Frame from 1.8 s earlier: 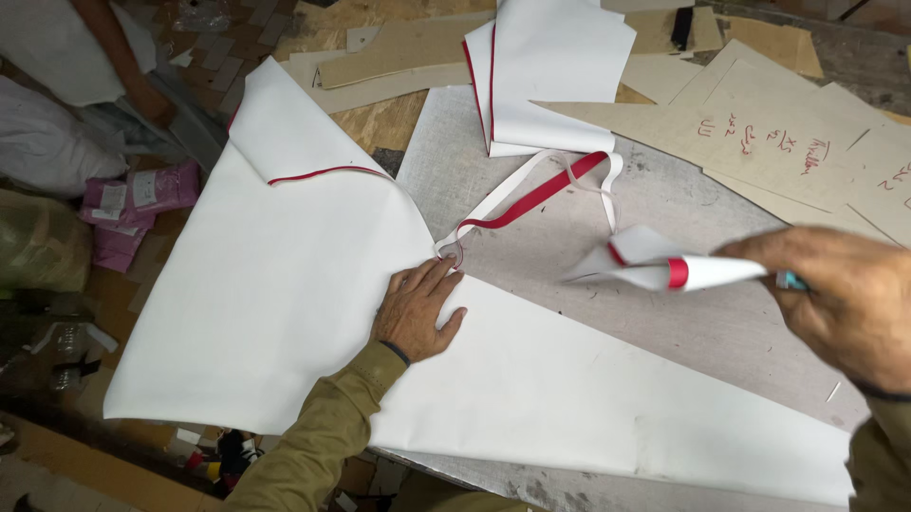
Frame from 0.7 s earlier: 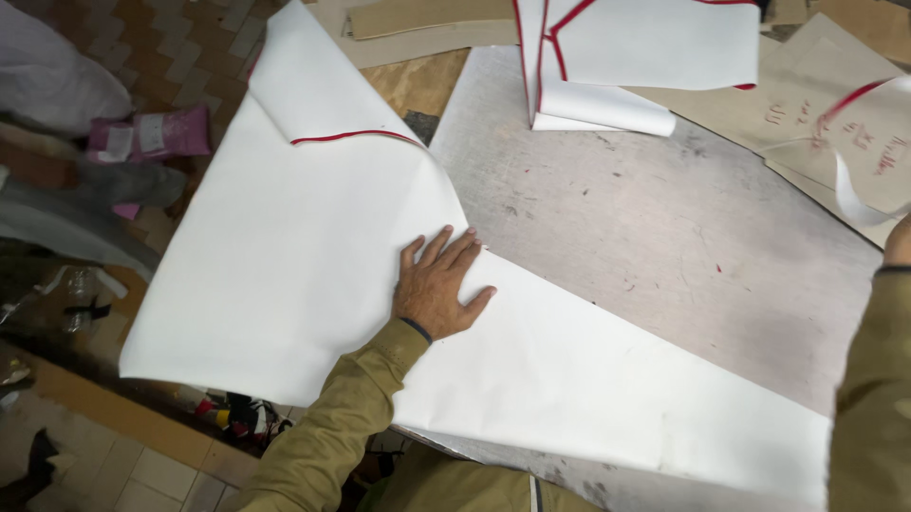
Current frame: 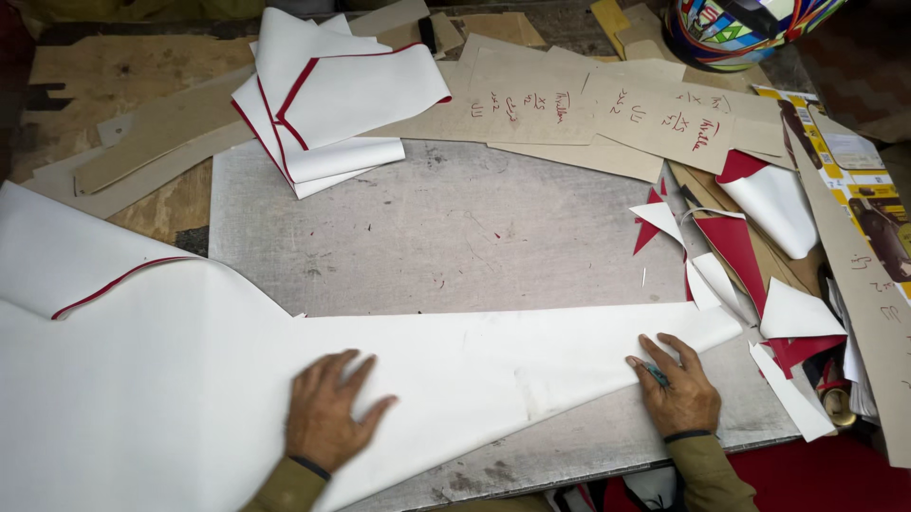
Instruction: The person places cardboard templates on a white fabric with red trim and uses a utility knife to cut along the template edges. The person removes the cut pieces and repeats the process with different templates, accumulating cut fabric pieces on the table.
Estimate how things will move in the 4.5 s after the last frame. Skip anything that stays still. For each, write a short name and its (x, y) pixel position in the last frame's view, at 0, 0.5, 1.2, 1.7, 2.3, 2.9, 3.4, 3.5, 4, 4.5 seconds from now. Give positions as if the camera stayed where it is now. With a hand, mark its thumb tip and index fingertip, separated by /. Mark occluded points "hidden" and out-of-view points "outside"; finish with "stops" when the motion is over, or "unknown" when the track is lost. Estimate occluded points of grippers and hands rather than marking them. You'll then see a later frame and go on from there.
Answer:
blue utility knife: (655, 374) (635, 216) (619, 208) (623, 177) (534, 473) (672, 373) (736, 341) (749, 341) stops
tapered cardboard template: (505, 108) (505, 108) (533, 166) (535, 163) (423, 345) (366, 391) (386, 385) (388, 386) (390, 394) (391, 394)
large white fabric sheet with red backing: (242, 384) (242, 384) (242, 384) (242, 384) (242, 384) (208, 348) (213, 363) stops
left hand: (394, 402)/(371, 357) (447, 444)/(414, 383) (453, 441)/(419, 377) (452, 452)/(424, 385) (400, 391)/(398, 336) (341, 390)/(368, 344) (427, 459)/(428, 351) (427, 460)/(429, 354) (430, 457)/(428, 359) (432, 448)/(427, 358)
right hand: (628, 366)/(643, 344) (603, 234)/(616, 186) (591, 230)/(602, 190) (574, 204)/(624, 168) (492, 473)/(495, 473) (647, 366)/(665, 362) (714, 335)/(733, 328) (712, 337)/(730, 332) (721, 328)/(735, 319) (710, 333)/(733, 323)

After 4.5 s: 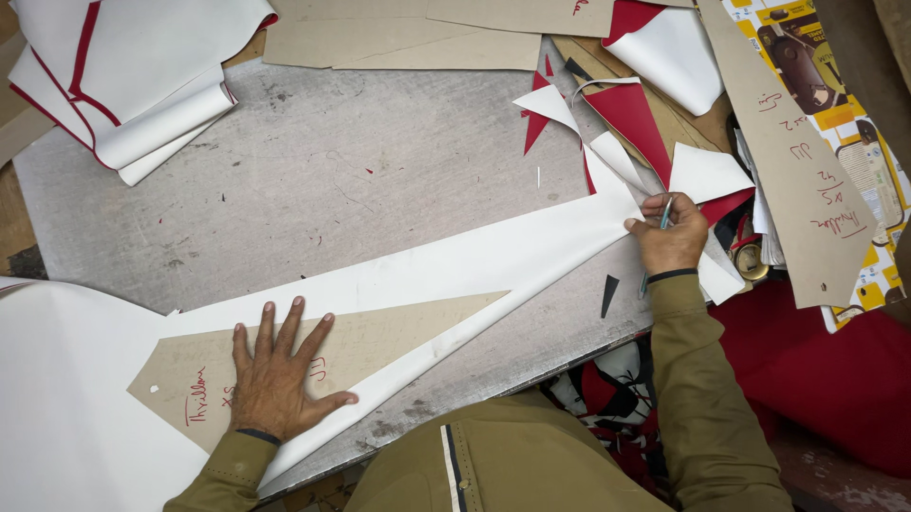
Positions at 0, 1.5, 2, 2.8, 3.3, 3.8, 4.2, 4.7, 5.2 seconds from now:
blue utility knife: (665, 218) (579, 245) (579, 245) (588, 238) (584, 240) (585, 240) (587, 238) (578, 242) (579, 242)
tapered cardboard template: (313, 361) (406, 308) (412, 307) stops
large white fabric sheet with red backing: (114, 384) (127, 418) stops
left hand: (358, 404)/(330, 320) (345, 358)/(297, 300) (351, 349)/(303, 290) (357, 344)/(307, 312) (380, 377)/(323, 323) (377, 381)/(329, 326) (375, 384)/(332, 325) (369, 392)/(326, 334) (374, 383)/(328, 320)
right hand: (624, 219)/(643, 203) (555, 244)/(576, 214) (557, 245)/(578, 215) (566, 238)/(587, 213) (560, 239)/(579, 215) (565, 241)/(580, 213) (574, 242)/(587, 216) (558, 246)/(576, 215) (558, 245)/(576, 215)

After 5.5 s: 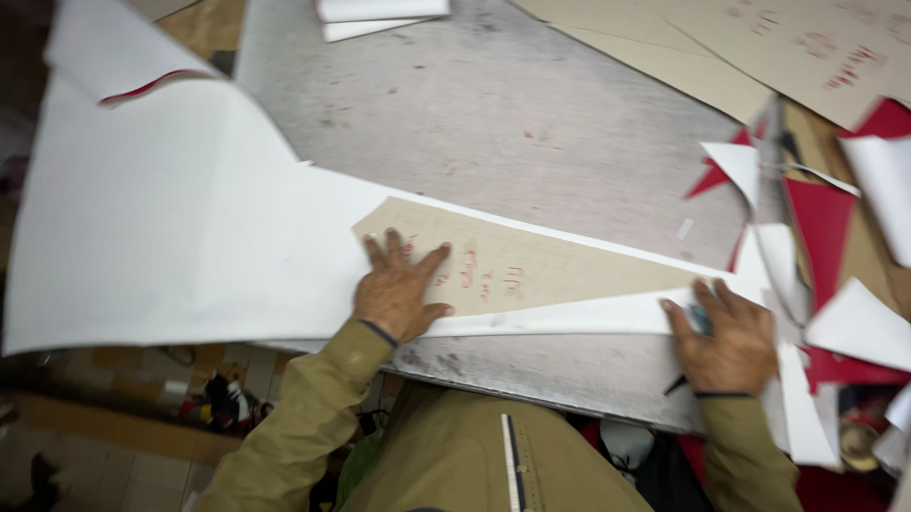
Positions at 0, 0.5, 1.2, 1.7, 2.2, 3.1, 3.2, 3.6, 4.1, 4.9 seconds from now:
blue utility knife: (700, 319) (551, 197) (429, 174) (436, 204) (450, 177) (475, 220) (476, 217) (554, 246) (722, 292) outside
tapered cardboard template: (501, 273) (490, 267) (490, 275) (518, 263) (501, 278) (515, 265) (516, 262) (481, 268) (475, 273) (490, 272)
left hand: (451, 315)/(443, 243) (455, 315)/(449, 246) (459, 313)/(453, 249) (455, 317)/(452, 254) (456, 313)/(452, 247) (465, 316)/(442, 259) (464, 313)/(437, 252) (462, 315)/(442, 246) (451, 315)/(428, 254) (452, 316)/(430, 250)
right hand: (670, 310)/(706, 291) (559, 209)/(545, 194) (384, 228)/(371, 222) (415, 203)/(413, 197) (391, 211)/(386, 205) (412, 203)/(406, 198) (413, 200)/(407, 196) (492, 229)/(480, 223) (645, 267)/(635, 259) (810, 309)/(802, 305)

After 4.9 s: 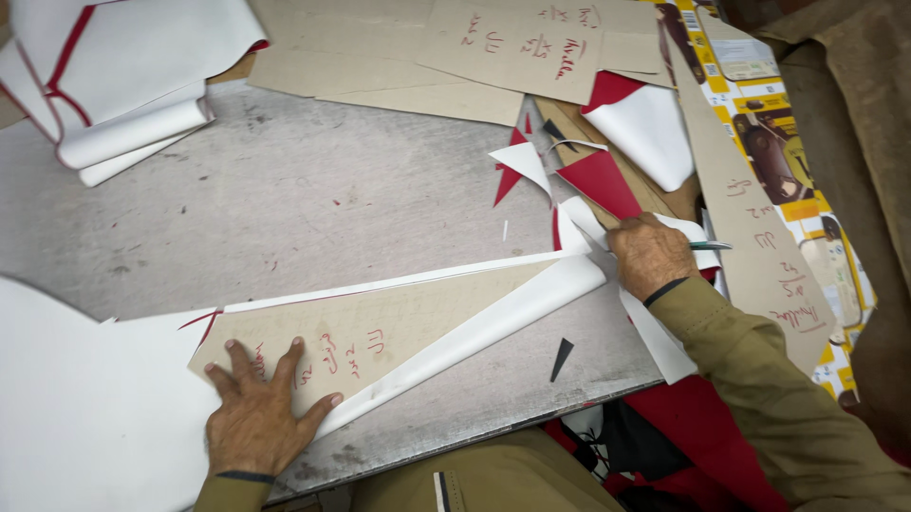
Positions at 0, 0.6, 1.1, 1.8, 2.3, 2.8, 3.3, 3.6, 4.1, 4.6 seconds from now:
blue utility knife: (700, 246) (464, 218) (409, 266) (497, 303) (324, 400) (237, 375) (272, 411) (335, 469) (350, 427) (365, 384)
tapered cardboard template: (363, 338) (365, 336) (363, 332) (376, 323) (371, 330) (360, 336) (367, 337) (379, 333) (354, 344) (364, 340)
thin curled fabric strip: hidden (374, 267) (381, 237) (389, 231) stops
left hand: (339, 402)/(294, 345) (348, 399)/(302, 336) (349, 396)/(305, 333) (249, 333)/(283, 318) (278, 322)/(298, 310) (275, 325)/(295, 311) (288, 317)/(288, 310) (297, 314)/(297, 310) (270, 426)/(274, 312) (276, 421)/(312, 308)
right hand: (630, 253)/(624, 252) (451, 226)/(455, 223) (412, 269)/(393, 249) (478, 313)/(476, 292) (329, 418)/(316, 389) (224, 384)/(220, 361) (261, 416)/(255, 391) (322, 466)/(313, 438) (329, 427)/(314, 422) (311, 432)/(285, 431)

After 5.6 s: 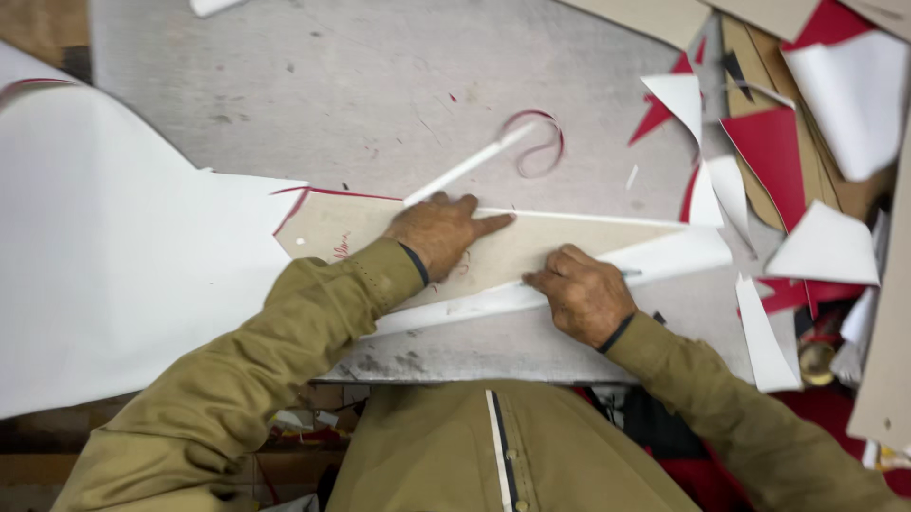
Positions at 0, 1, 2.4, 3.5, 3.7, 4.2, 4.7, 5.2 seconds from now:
blue utility knife: (626, 273) (571, 267) (798, 221) (703, 297) (737, 330) (461, 368) (445, 303) (466, 305)
tapered cardboard template: (463, 252) (469, 249) (460, 241) (461, 260) (451, 258) (444, 258) (430, 257) (430, 257)
large white fabric sheet with red backing: (121, 242) (121, 242) (121, 242) (121, 242) (121, 242) (121, 242) (136, 270) (128, 288)
wide red and white fabric offcut: hidden hidden hidden (545, 307) (581, 328) (593, 360) (584, 356) (584, 356)
left hand: (456, 236)/(517, 216) (440, 275)/(517, 222) (457, 252)/(520, 225) (451, 314)/(477, 255) (452, 337)/(480, 253) (382, 311)/(386, 265) (362, 356)/(345, 306) (344, 311)/(344, 291)
right hand: (552, 291)/(530, 282) (489, 295)/(477, 291) (704, 241)/(683, 233) (686, 310)/(690, 290) (708, 349)/(710, 333) (458, 396)/(440, 349) (441, 318)/(433, 299) (378, 333)/(359, 326)

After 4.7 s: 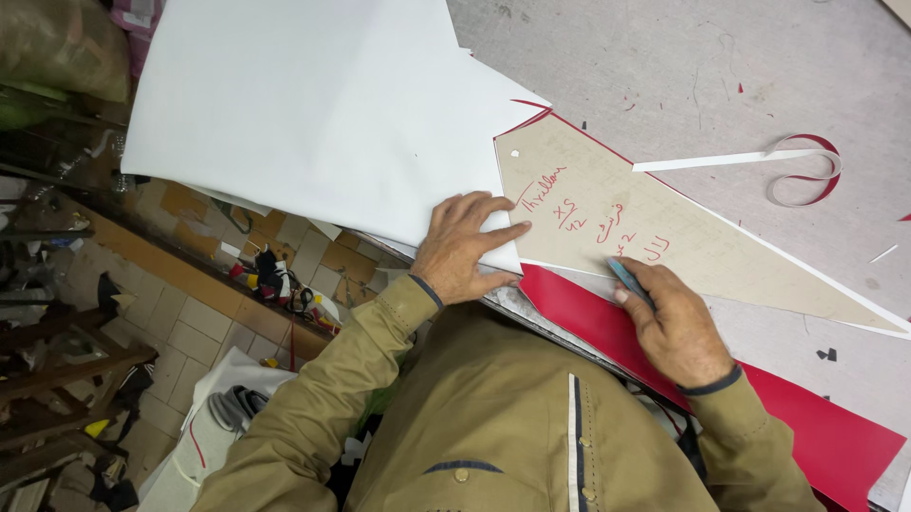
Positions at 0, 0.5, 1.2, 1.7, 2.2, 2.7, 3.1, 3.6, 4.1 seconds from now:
blue utility knife: (628, 279) (647, 291) (674, 308) (666, 368) outside outside (812, 329) (816, 292) outside
tapered cardboard template: (641, 235) (641, 235) (641, 235) (641, 235) (641, 235) (641, 235) (642, 232) (635, 224) (898, 187)
large white fabric sheet with red backing: (327, 114) (319, 126) (315, 113) (391, 94) (394, 82) (397, 86) (367, 89) (378, 58) (378, 58)
wide red and white fabric offcut: (747, 398) (747, 398) (747, 398) (778, 413) outside outside outside stops
left hand: (510, 287)/(521, 235) (525, 239)/(530, 221) (527, 247)/(532, 224) (508, 255)/(514, 222) (488, 236)/(494, 202) (503, 249)/(503, 213) (503, 248)/(508, 196) (509, 245)/(504, 167) (509, 222)/(497, 152)
right hand: (617, 291)/(615, 270) (546, 274)/(535, 259) (593, 297)/(578, 275) (666, 382)/(667, 364) outside outside (777, 318)/(845, 290) (771, 311)/(812, 270) outside

